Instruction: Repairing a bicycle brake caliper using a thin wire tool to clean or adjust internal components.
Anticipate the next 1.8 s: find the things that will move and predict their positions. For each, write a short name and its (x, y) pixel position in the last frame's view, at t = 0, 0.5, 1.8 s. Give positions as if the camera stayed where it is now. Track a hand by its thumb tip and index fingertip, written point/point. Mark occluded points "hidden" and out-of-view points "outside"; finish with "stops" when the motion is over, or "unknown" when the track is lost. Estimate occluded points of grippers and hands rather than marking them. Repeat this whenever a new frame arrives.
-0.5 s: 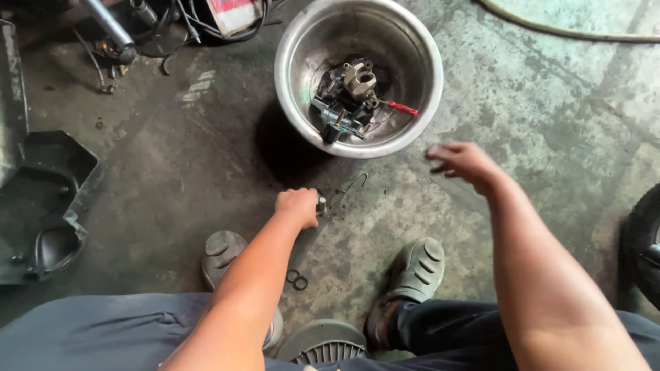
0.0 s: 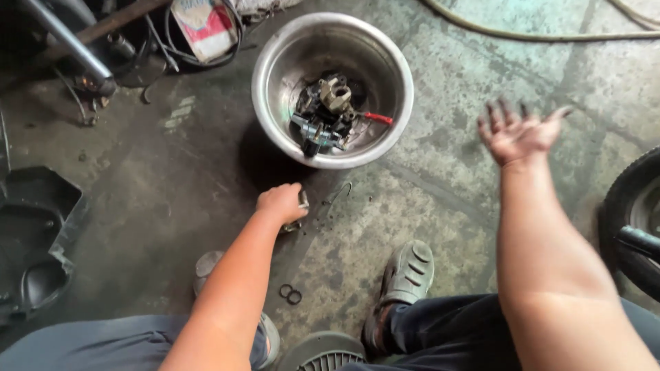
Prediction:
silver metal brake caliper bracket: (297, 211) (294, 226) (294, 226)
thin hooked wire tool: (339, 194) (420, 235) (426, 178)
left hand: (304, 215)/(297, 197) (312, 208)/(301, 195) (323, 121)/(318, 119)
right hand: (570, 113)/(517, 103) (417, 231)/(430, 221) (428, 177)/(429, 168)

